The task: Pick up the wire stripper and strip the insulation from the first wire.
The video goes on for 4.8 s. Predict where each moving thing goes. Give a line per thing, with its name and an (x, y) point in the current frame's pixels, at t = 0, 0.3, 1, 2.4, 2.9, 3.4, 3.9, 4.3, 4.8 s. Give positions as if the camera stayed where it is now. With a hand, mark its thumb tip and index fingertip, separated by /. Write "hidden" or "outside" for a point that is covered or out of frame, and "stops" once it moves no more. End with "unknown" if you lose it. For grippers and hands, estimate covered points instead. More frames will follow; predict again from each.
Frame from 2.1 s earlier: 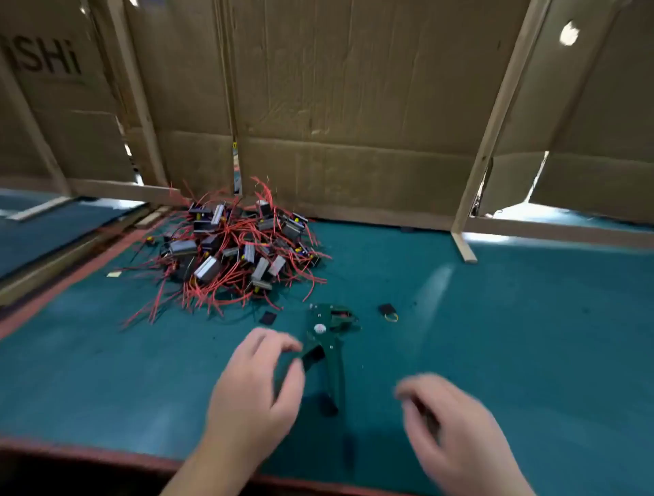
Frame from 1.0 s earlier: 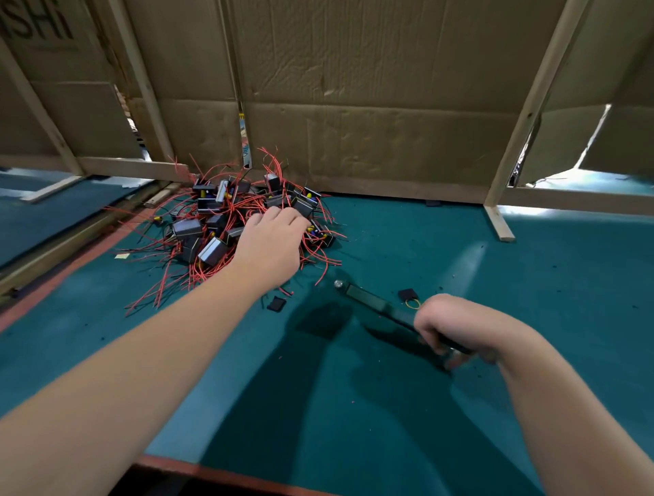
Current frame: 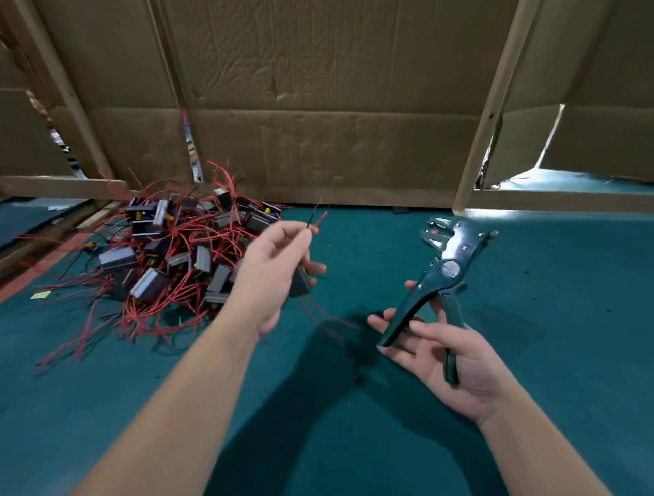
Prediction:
green wire stripper: (445, 281) (384, 286) (348, 305) (349, 307) (357, 304) (374, 289) (456, 274) (437, 273) (427, 275)
small black module with red wires: (297, 281) (290, 305) hidden hidden hidden (340, 307) (401, 306) (459, 305) (459, 305)
small black module with red wires: (241, 271) (241, 271) (241, 271) (241, 271) (241, 271) (241, 271) (241, 271) (250, 267) (262, 261)
left hand: (305, 235)/(314, 237) (309, 257)/(311, 260) (317, 266)/(314, 263) (314, 270)/(319, 277) (309, 271)/(322, 273) (325, 320)/(335, 275) (256, 298)/(269, 267) (251, 294)/(253, 272) (268, 260)/(259, 260)
right hand: (405, 334)/(397, 293) (387, 345)/(350, 312) (361, 353)/(333, 341) (367, 337)/(333, 347) (378, 316)/(350, 350) (389, 304)/(341, 292) (427, 299)/(433, 283) (415, 309)/(414, 287) (409, 317)/(400, 286)

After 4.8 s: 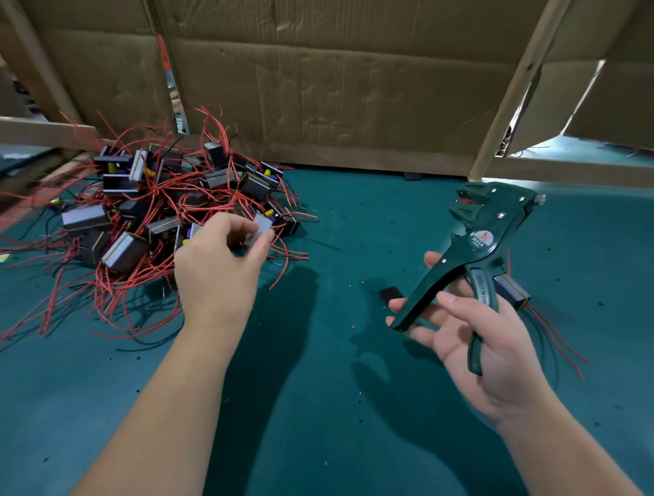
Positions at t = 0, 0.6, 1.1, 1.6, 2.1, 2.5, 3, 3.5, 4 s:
green wire stripper: (476, 252) (468, 250) (475, 250) (465, 255) (425, 268) (430, 266) (431, 266) (402, 287) (402, 288)
small black module with red wires: (261, 227) (369, 298) (358, 363) (328, 311) (312, 312) (316, 316) (319, 317) hidden hidden
left hand: (267, 226)/(256, 226) (374, 309)/(364, 287) (396, 315)/(351, 285) (334, 248)/(347, 250) (342, 258)/(342, 271) (348, 258)/(337, 274) (347, 254)/(345, 266) (322, 238)/(327, 239) (320, 239)/(323, 244)
right hand: (437, 300)/(427, 263) (477, 299)/(397, 257) (477, 296)/(405, 253) (463, 302)/(398, 262) (424, 318)/(353, 282) (423, 331)/(362, 281) (420, 330)/(361, 283) (403, 334)/(337, 318) (409, 336)/(341, 324)

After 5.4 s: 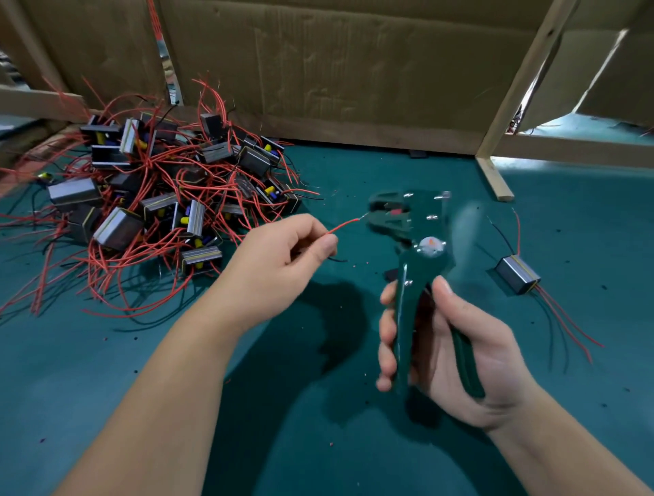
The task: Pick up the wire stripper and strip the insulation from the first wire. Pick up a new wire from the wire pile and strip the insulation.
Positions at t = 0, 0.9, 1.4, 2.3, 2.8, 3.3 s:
green wire stripper: (427, 261) (409, 276) (413, 277) (411, 261) (478, 231) (484, 235)
small black module with red wires: hidden (294, 277) (301, 280) (346, 286) (426, 257) hidden
left hand: (335, 239)/(331, 257) (327, 211)/(333, 218) (333, 214)/(338, 218) (330, 213)/(338, 187) (276, 242)/(289, 222) (258, 256)/(265, 251)
right hand: (434, 281)/(378, 300) (408, 330)/(353, 320) (409, 315)/(362, 329) (406, 324)/(350, 292) (448, 285)/(428, 253) (448, 279)/(443, 255)

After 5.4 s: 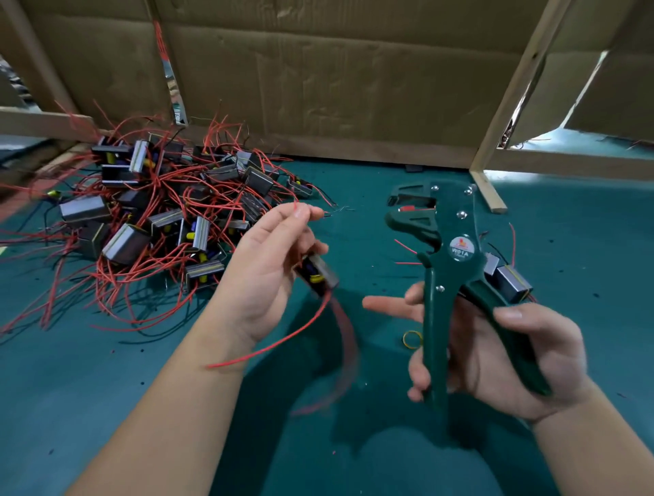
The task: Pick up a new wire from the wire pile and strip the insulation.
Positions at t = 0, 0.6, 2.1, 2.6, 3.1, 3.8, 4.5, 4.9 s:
green wire stripper: (458, 261) (407, 283) (405, 287) (422, 269) (461, 255) (482, 257) (475, 254) (447, 256)
small black module with red wires: (318, 274) (297, 289) hidden (312, 284) (415, 242) (460, 255) stops
small black module with red wires: hidden hidden hidden hidden hidden hidden (280, 213) (386, 270)
left hand: (309, 211)/(323, 220) (332, 241)/(336, 253) (330, 239)/(334, 254) (304, 228)/(321, 244) (296, 237)/(312, 218) (260, 259)/(273, 252) (322, 231)/(336, 218) (399, 309)/(390, 333)
right hand: (451, 307)/(398, 306) (419, 325)/(355, 321) (414, 304)/(370, 340) (425, 302)/(367, 291) (433, 304)/(398, 263) (436, 299)/(429, 266) (449, 299)/(408, 258) (457, 289)/(378, 261)

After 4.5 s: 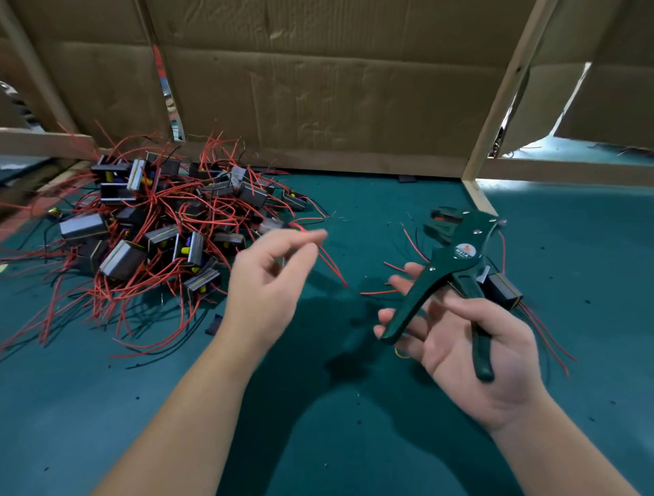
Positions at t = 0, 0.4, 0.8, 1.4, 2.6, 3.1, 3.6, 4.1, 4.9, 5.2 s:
green wire stripper: (458, 264) (430, 267) (414, 281) (440, 263) (429, 272) (407, 294) (406, 297) (421, 277) (401, 298) (403, 298)
small black module with red wires: (271, 227) (376, 279) (363, 286) (279, 311) (289, 321) (272, 320) (273, 320) (277, 309) (271, 304) (272, 304)
left hand: (312, 244)/(325, 231) (385, 319)/(378, 343) (339, 254)/(360, 287) (304, 232)/(327, 249) (324, 237)/(335, 245) (314, 250)/(330, 254) (316, 252)/(330, 258) (312, 240)/(321, 265) (312, 239)/(295, 267) (311, 243)/(299, 267)
right hand: (433, 308)/(395, 268) (439, 299)/(365, 272) (413, 337)/(348, 303) (446, 314)/(382, 281) (431, 327)/(360, 287) (416, 347)/(357, 335) (408, 329)/(366, 347) (439, 306)/(378, 308) (406, 339)/(356, 346) (413, 331)/(360, 346)

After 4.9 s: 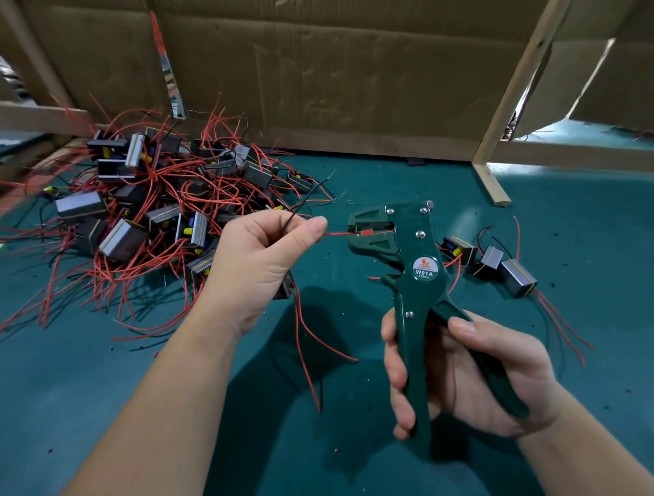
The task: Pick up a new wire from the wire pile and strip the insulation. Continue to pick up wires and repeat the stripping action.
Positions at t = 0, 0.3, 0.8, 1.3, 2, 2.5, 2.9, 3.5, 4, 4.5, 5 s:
green wire stripper: (422, 281) (424, 281) (422, 282) (435, 266) (504, 239) (485, 247) (471, 246) (458, 248) (463, 247) (421, 268) (418, 269)
small black module with red wires: (285, 286) (287, 286) (288, 287) (314, 299) (464, 245) (438, 252) stops
small black module with red wires: hidden hidden hidden hidden hidden hidden hidden (303, 251) (336, 274) (315, 289) (310, 295)
left hand: (324, 219)/(306, 249) (325, 222)/(311, 249) (331, 223)/(312, 250) (328, 232)/(355, 249) (270, 251)/(264, 219) (227, 247)/(237, 220) (220, 199)/(190, 160) (300, 262)/(291, 197) (331, 215)/(353, 243) (321, 213)/(337, 204) (318, 238)/(311, 244)
right hand: (428, 324)/(372, 331) (435, 316)/(376, 332) (428, 323)/(375, 331) (441, 302)/(374, 301) (455, 285)/(455, 254) (447, 294)/(454, 285) (445, 300)/(425, 266) (471, 310)/(389, 267) (469, 306)/(393, 265) (436, 322)/(364, 295) (436, 316)/(361, 295)

